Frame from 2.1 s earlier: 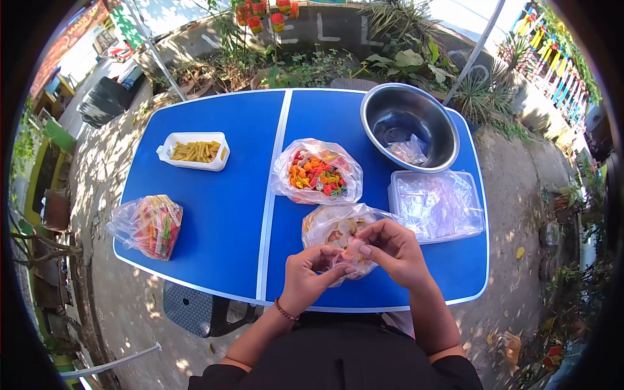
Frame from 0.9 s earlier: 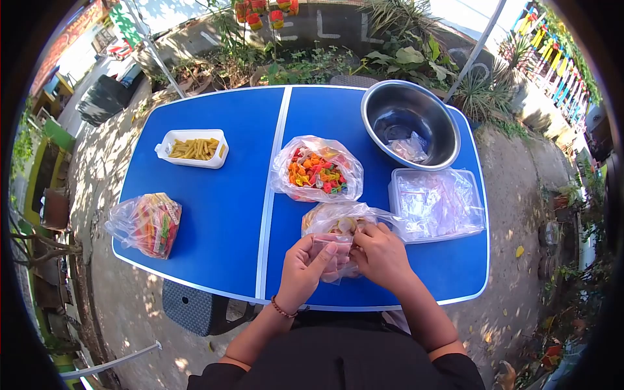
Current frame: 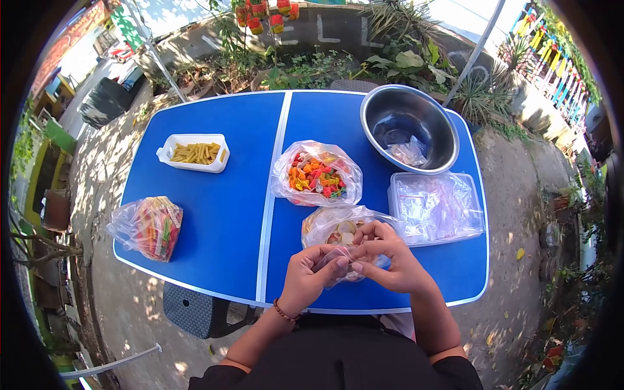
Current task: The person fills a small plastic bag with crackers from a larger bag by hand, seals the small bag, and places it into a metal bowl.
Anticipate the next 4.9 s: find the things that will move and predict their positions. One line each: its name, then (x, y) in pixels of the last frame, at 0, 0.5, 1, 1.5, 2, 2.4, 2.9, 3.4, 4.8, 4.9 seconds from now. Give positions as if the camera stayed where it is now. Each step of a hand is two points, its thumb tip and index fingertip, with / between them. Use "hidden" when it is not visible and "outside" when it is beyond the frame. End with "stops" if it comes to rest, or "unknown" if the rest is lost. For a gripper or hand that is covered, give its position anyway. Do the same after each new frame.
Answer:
small clear zip bag: (339, 264) (330, 262) (335, 265) (341, 270) (341, 268) (333, 252) (335, 250) (332, 263) stops
left hand: (342, 260)/(346, 254) (335, 259)/(335, 244) (337, 257)/(344, 252) (347, 267)/(350, 260) (347, 264)/(353, 255) (331, 252)/(334, 232) (331, 258)/(329, 226) (328, 263)/(333, 231) (320, 245)/(331, 235) (320, 247)/(331, 239)
right hand: (355, 269)/(352, 261) (366, 255)/(358, 247) (367, 247)/(363, 242) (361, 266)/(360, 258) (353, 277)/(349, 265) (366, 254)/(361, 245) (357, 274)/(357, 266) (359, 270)/(362, 263) (358, 264)/(355, 253) (360, 264)/(359, 255)

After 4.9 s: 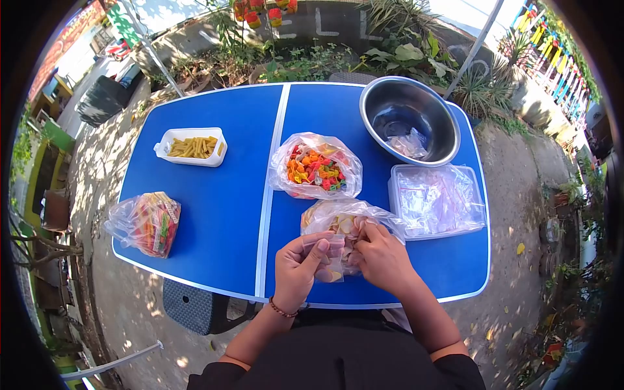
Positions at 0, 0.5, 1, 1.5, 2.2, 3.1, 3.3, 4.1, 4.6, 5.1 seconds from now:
small clear zip bag: (330, 257) (326, 249) (340, 261) (343, 259) (337, 253) (341, 260) (336, 251) (337, 254) (343, 269) (344, 264)
left hand: (319, 240)/(330, 233) (322, 241)/(329, 230) (347, 262)/(343, 248) (343, 255)/(348, 244) (340, 251)/(341, 239) (334, 245)/(349, 241) (321, 236)/(339, 233) (339, 251)/(342, 242) (342, 255)/(354, 256) (336, 249)/(350, 242)
right hand: (360, 258)/(359, 249) (356, 238)/(353, 230) (360, 245)/(364, 238) (365, 244)/(358, 241) (359, 237)/(360, 228) (363, 246)/(358, 241) (365, 241)/(363, 233) (370, 232)/(369, 225) (359, 258)/(356, 254) (362, 252)/(364, 241)

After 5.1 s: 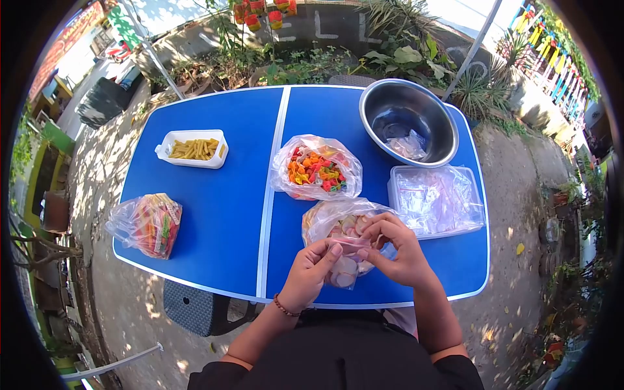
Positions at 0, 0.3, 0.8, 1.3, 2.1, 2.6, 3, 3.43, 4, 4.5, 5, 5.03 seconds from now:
small clear zip bag: (345, 263) (321, 244) (312, 243) (317, 243) (339, 255) (347, 265) (348, 263) (355, 263) (355, 266) (355, 268) (395, 213) (398, 207)
left hand: (338, 248)/(351, 242) (317, 233)/(327, 224) (305, 230)/(316, 221) (309, 231)/(320, 223) (339, 253)/(341, 245) (352, 272)/(352, 259) (348, 260)/(351, 251) (345, 261)/(346, 256) (353, 266)/(353, 264) (355, 269)/(355, 267) (399, 201)/(406, 189) (404, 192)/(410, 181)
right hand: (363, 251)/(365, 240) (370, 234)/(368, 228) (360, 249)/(360, 240) (345, 257)/(345, 248) (369, 243)/(365, 239) (362, 258)/(361, 250) (358, 261)/(365, 249) (370, 264)/(372, 257) (369, 269)/(369, 264) (373, 268)/(371, 264) (421, 208)/(422, 201) (426, 200)/(427, 193)

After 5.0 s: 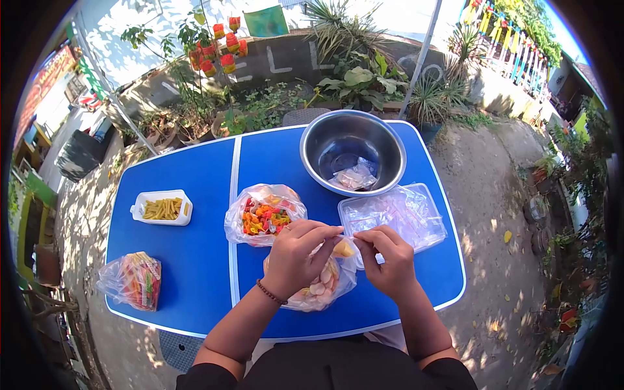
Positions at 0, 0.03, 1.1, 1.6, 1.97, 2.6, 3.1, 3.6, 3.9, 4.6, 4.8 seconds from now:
small clear zip bag: (342, 248) (345, 241) (351, 180) stops
small clear zip bag: hidden hidden (365, 226) (362, 263) (310, 293) (275, 303) (275, 289) (275, 293) (283, 294) (295, 299) (294, 298)
left hand: (336, 240)/(339, 228) (340, 231)/(343, 219) (363, 223)/(367, 207) (364, 264)/(361, 253) (325, 294)/(325, 277) (287, 303)/(288, 295) (280, 288)/(280, 280) (290, 291)/(291, 282) (293, 294)/(291, 285) (304, 300)/(300, 290) (302, 298)/(302, 285)
right hand: (360, 242)/(358, 236) (364, 234)/(362, 227) (371, 228)/(369, 221) (377, 258)/(375, 251) (335, 287)/(328, 284) (290, 298)/(284, 294) (304, 286)/(303, 278) (316, 281)/(314, 275) (313, 292)/(313, 283) (310, 291)/(306, 287) (306, 291)/(302, 292)

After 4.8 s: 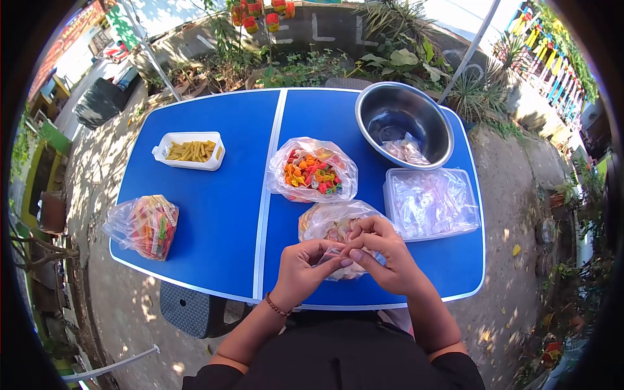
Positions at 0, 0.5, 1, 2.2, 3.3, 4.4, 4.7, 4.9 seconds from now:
small clear zip bag: (337, 259) (330, 253) (331, 257) (339, 254) (346, 260) (336, 244) (338, 249) (342, 256)
left hand: (347, 261)/(346, 247) (327, 244)/(335, 237) (333, 252)/(335, 245) (334, 248)/(343, 243) (351, 262)/(352, 249) (332, 235)/(337, 224) (342, 245)/(346, 238) (350, 253)/(350, 245)
right hand: (354, 253)/(349, 254) (351, 257)/(350, 248) (361, 239)/(363, 230) (366, 248)/(366, 245) (363, 251)/(360, 245) (364, 263)/(362, 253) (365, 256)/(364, 247) (375, 237)/(376, 231)

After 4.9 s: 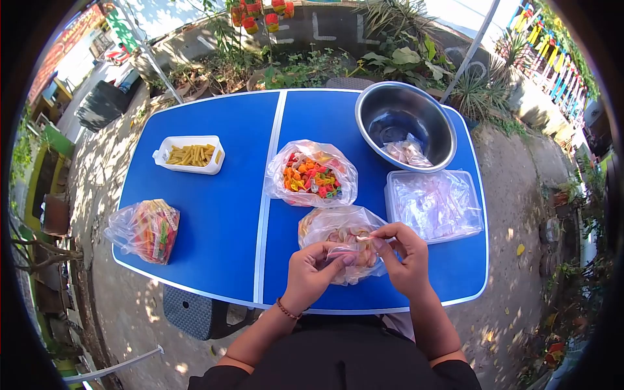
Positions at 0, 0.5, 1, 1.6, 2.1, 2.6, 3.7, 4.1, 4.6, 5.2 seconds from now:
small clear zip bag: (341, 262) (352, 269) (348, 266) (344, 260) (335, 254) (348, 267) (318, 250) (321, 250) (323, 253) (341, 274)
left hand: (349, 259)/(350, 250) (358, 272)/(355, 257) (352, 266)/(358, 254) (344, 254)/(350, 251) (326, 240)/(341, 238) (352, 267)/(352, 258) (310, 237)/(321, 231) (314, 239)/(325, 231) (321, 245)/(330, 236) (348, 272)/(351, 260)
right hand: (375, 243)/(375, 237) (366, 257)/(368, 252) (363, 269)/(361, 262) (366, 259)/(365, 252) (368, 251)/(366, 242) (367, 247)/(368, 238) (344, 249)/(338, 240) (371, 247)/(367, 243) (352, 244)/(347, 234) (356, 255)/(355, 250)

